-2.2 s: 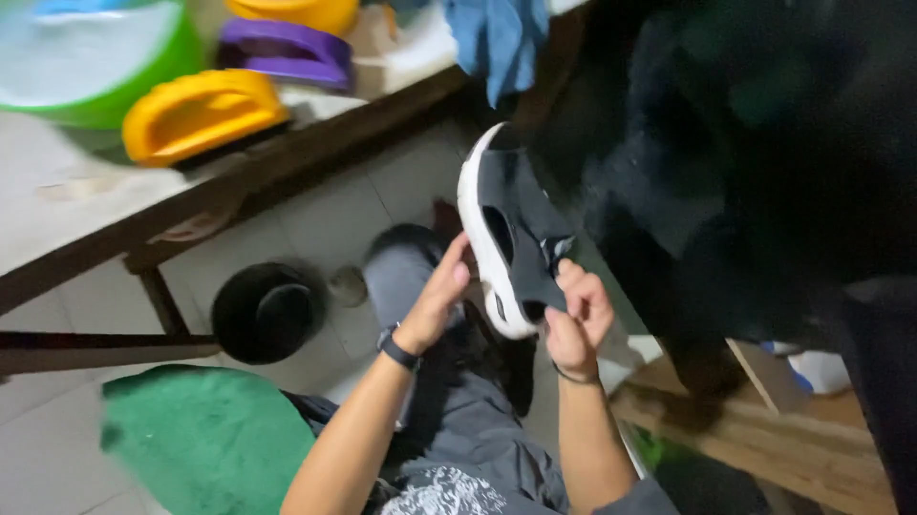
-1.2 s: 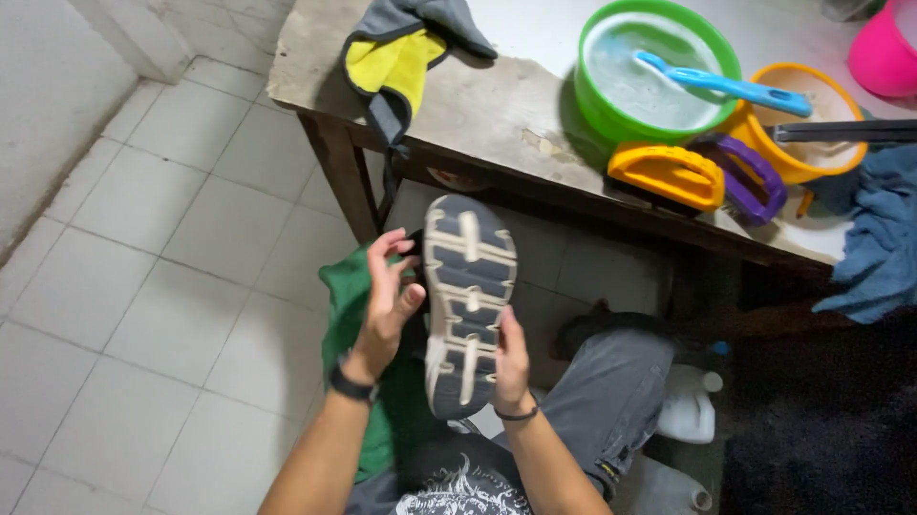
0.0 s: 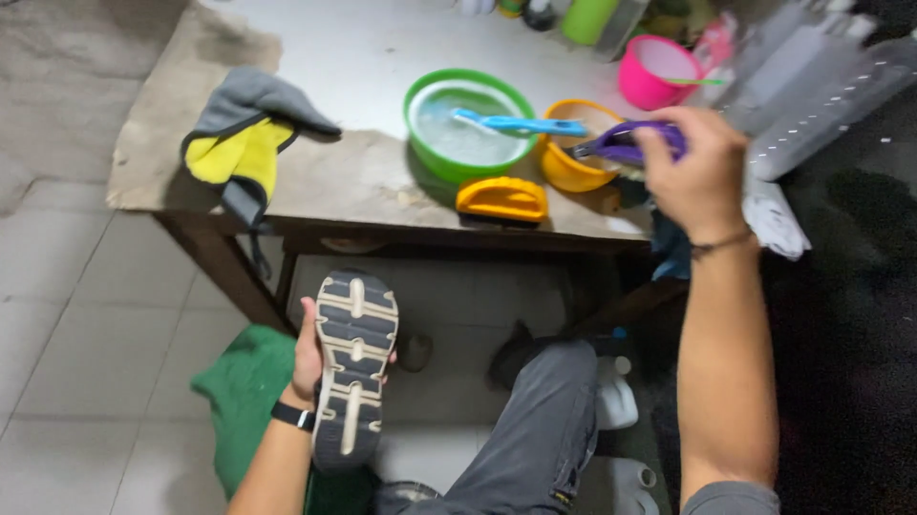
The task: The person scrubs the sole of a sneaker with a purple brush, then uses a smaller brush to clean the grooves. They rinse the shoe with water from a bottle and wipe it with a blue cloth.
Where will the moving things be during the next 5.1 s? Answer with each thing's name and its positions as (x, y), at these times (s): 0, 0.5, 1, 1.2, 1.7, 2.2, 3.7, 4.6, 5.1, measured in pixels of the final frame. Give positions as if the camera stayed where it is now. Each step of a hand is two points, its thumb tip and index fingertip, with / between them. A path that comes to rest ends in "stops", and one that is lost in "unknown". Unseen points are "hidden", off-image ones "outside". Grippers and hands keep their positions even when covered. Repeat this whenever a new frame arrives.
black sneaker with white sole: (352, 368) (361, 359) (358, 387) (362, 401) (364, 383) (372, 383) (398, 376) (371, 328) (346, 314)
purple scrub brush: (638, 146) (604, 136) (621, 123) (628, 176) (363, 392) (411, 316) (409, 328) (399, 333) (386, 364)
left hand: (309, 300)/(386, 301) (317, 297)/(393, 311) (296, 343)/(370, 332) (313, 340)/(381, 339) (354, 326)/(387, 335) (369, 326)/(403, 338) (398, 331)/(419, 340) (340, 311)/(360, 288) (300, 307)/(323, 280)
right hand: (644, 129)/(648, 121) (617, 119)/(606, 119) (642, 109)/(636, 118) (662, 171)/(650, 161) (331, 420)/(369, 398) (399, 319)/(417, 321) (393, 332)/(422, 329) (383, 338)/(408, 340) (365, 377)/(398, 369)

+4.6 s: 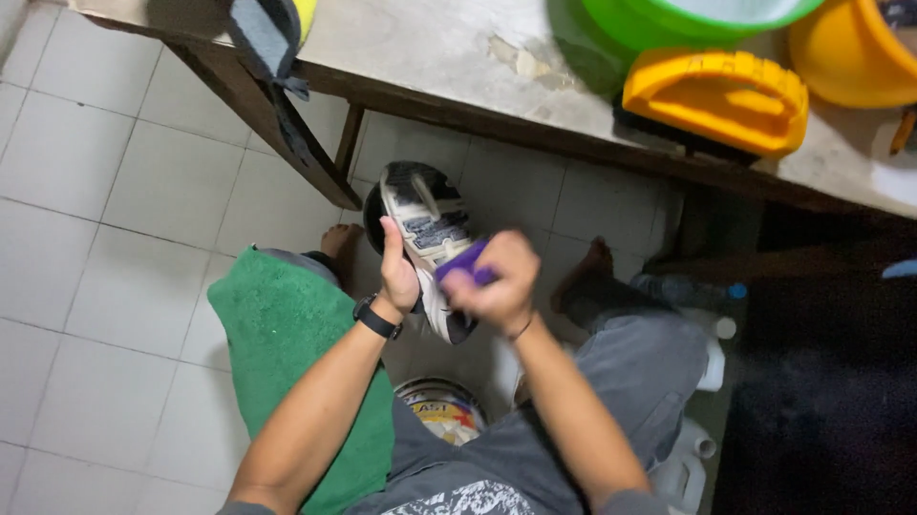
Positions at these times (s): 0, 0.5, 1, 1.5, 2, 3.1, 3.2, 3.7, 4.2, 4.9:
black sneaker with white sole: (431, 250) (403, 229) (371, 223) (370, 221) (386, 232) (453, 319) (465, 321) (471, 311) (466, 306) (461, 300)
purple scrub brush: (467, 267) (447, 302) (443, 305) (461, 289) (471, 279) (506, 253) (512, 249) (529, 247) (542, 234) (505, 264)
left hand: (395, 222)/(425, 194) (345, 209)/(377, 176) (303, 226)/(321, 195) (297, 226)/(299, 194) (316, 220)/(328, 188) (442, 249)/(480, 263) (459, 257)/(498, 276) (469, 275)/(486, 308) (471, 295)/(458, 311) (449, 275)/(486, 267)
right hand: (445, 272)/(477, 277) (416, 317)/(457, 311) (418, 321)/(457, 314) (442, 300)/(473, 300) (455, 283)/(485, 286) (492, 254)/(518, 262) (502, 245)/(524, 255) (523, 231)/(547, 244) (528, 223)/(555, 229) (484, 265)/(517, 272)

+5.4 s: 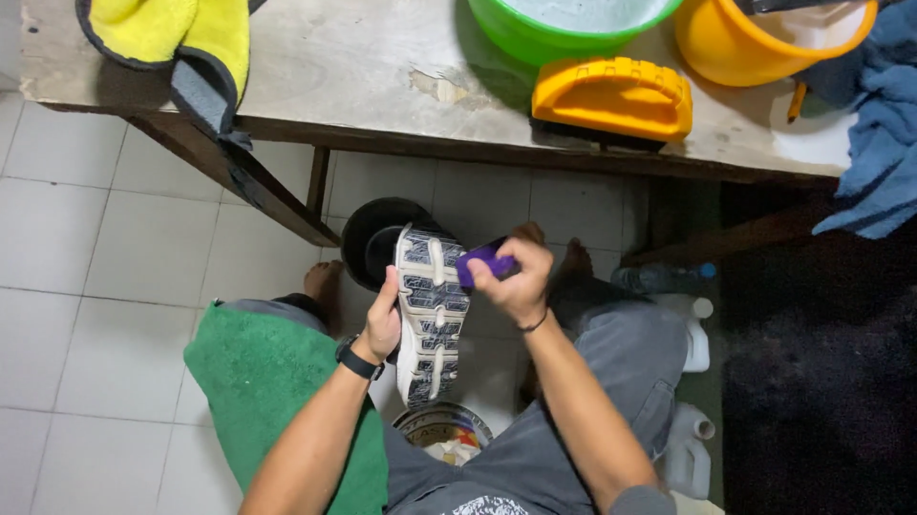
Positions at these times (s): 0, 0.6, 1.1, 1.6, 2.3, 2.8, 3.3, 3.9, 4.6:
black sneaker with white sole: (431, 315) (421, 306) (443, 316) (445, 304) (429, 307) (419, 305) (420, 305) (419, 335) (414, 339)
purple scrub brush: (487, 266) (728, 243) (744, 114) stops
small black detail brush: (795, 3) (795, 3) (795, 3) outside (591, 233) (468, 255) (470, 280) (473, 279) (479, 286)
left hand: (393, 266)/(439, 261) (373, 254)/(410, 234) (390, 261)/(462, 254) (399, 248)/(459, 247) (384, 272)/(416, 250) (387, 291)/(415, 268) (397, 288)/(429, 275) (411, 263)/(448, 274) (424, 270)/(455, 281)
right hand: (469, 262)/(500, 270) (775, 273)/(767, 266) (836, 107)/(837, 111) outside (614, 254)/(598, 271) (472, 232)/(477, 248) (449, 256)/(456, 278) (470, 256)/(478, 269) (459, 267)/(470, 279)

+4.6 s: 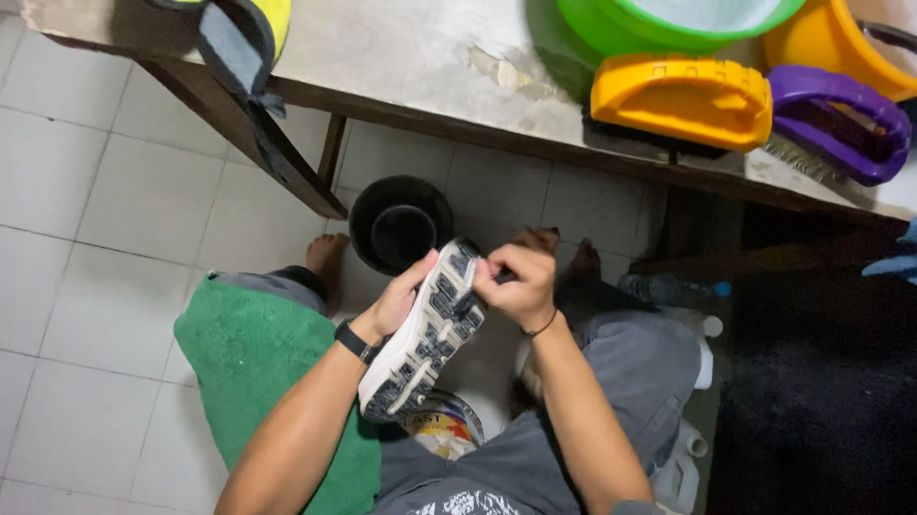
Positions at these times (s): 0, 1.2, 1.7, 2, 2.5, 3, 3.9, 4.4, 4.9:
black sneaker with white sole: (426, 332) (435, 330) (439, 331) (445, 330) (443, 336) (441, 323) (431, 318) (431, 306) (430, 291)
small black detail brush: (494, 279) (495, 268) (499, 266) (519, 248) (521, 256) (511, 280) (523, 260) (489, 281) (503, 255)
left hand: (441, 260)/(473, 274) (452, 256)/(485, 268) (452, 255)/(485, 268) (464, 269)/(490, 257) (462, 277)/(478, 258) (433, 261)/(462, 239) (413, 239)/(461, 250) (394, 237)/(432, 239) (386, 281)/(423, 252)
right hand: (478, 259)/(489, 274) (485, 243)/(498, 265) (494, 242)/(503, 262) (513, 227)/(519, 248) (512, 239)/(519, 252) (496, 248)/(514, 277) (523, 240)/(529, 261) (487, 254)/(491, 280) (490, 236)/(495, 248)

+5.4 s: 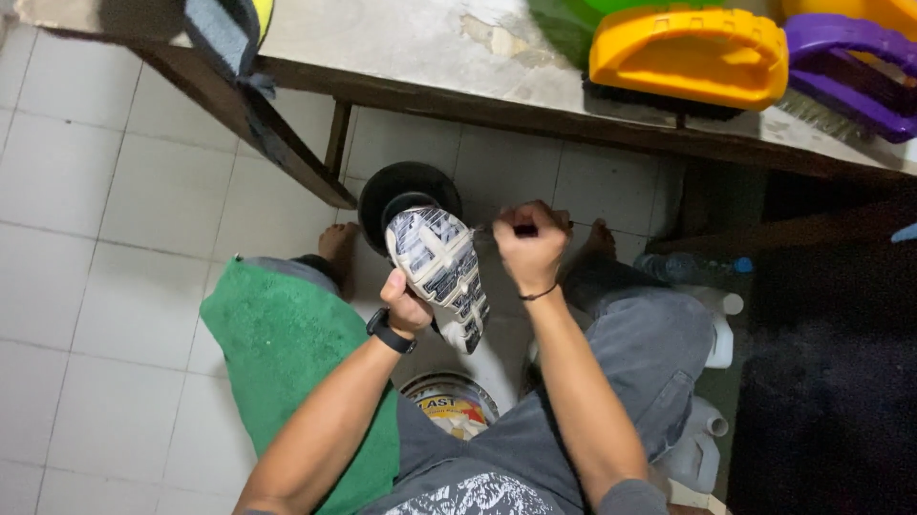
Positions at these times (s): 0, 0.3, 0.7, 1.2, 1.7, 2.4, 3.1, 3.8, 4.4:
black sneaker with white sole: (440, 276) (439, 278) (435, 275) (434, 271) (426, 272) (415, 264) stops
small black detail brush: (513, 230) (500, 238) (472, 266) (483, 251) (500, 230) (489, 251) (477, 257) (480, 252) (465, 272)
left hand: (395, 269)/(430, 237) (399, 259)/(436, 238) (405, 253)/(443, 243) (391, 240)/(426, 224) (365, 252)/(398, 232) (355, 243)/(389, 214) (354, 260)/(380, 228) (361, 259)/(393, 227) (369, 258)/(395, 224)
right hand: (505, 210)/(510, 226) (486, 217)/(495, 239) (454, 244)/(465, 263) (476, 224)/(485, 253) (503, 208)/(509, 226) (477, 225)/(484, 250) (470, 234)/(473, 257) (464, 229)/(470, 250) (439, 247)/(458, 272)

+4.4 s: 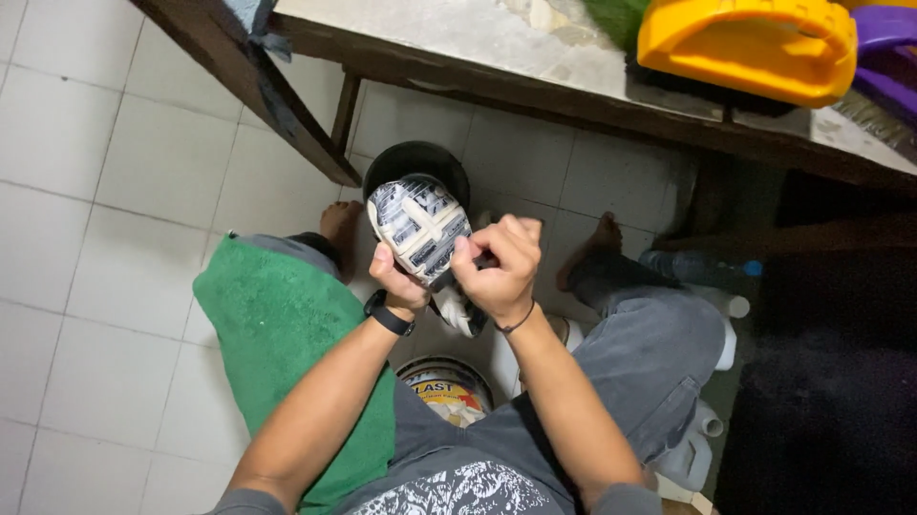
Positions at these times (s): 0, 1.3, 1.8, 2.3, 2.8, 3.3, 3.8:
small black detail brush: (483, 262) (506, 233) (504, 237) (492, 247) (487, 257) (524, 230) (528, 226)
left hand: (384, 243)/(412, 209) (390, 240)/(428, 208) (391, 244)/(429, 211) (408, 244)/(443, 212) (410, 229)/(446, 211) (378, 233)/(416, 200) (360, 219)/(397, 196)
right hand: (457, 235)/(475, 262) (494, 212)/(499, 232) (493, 215)/(500, 234) (482, 219)/(488, 245) (468, 230)/(479, 260) (518, 211)/(521, 230) (517, 208)/(526, 226)

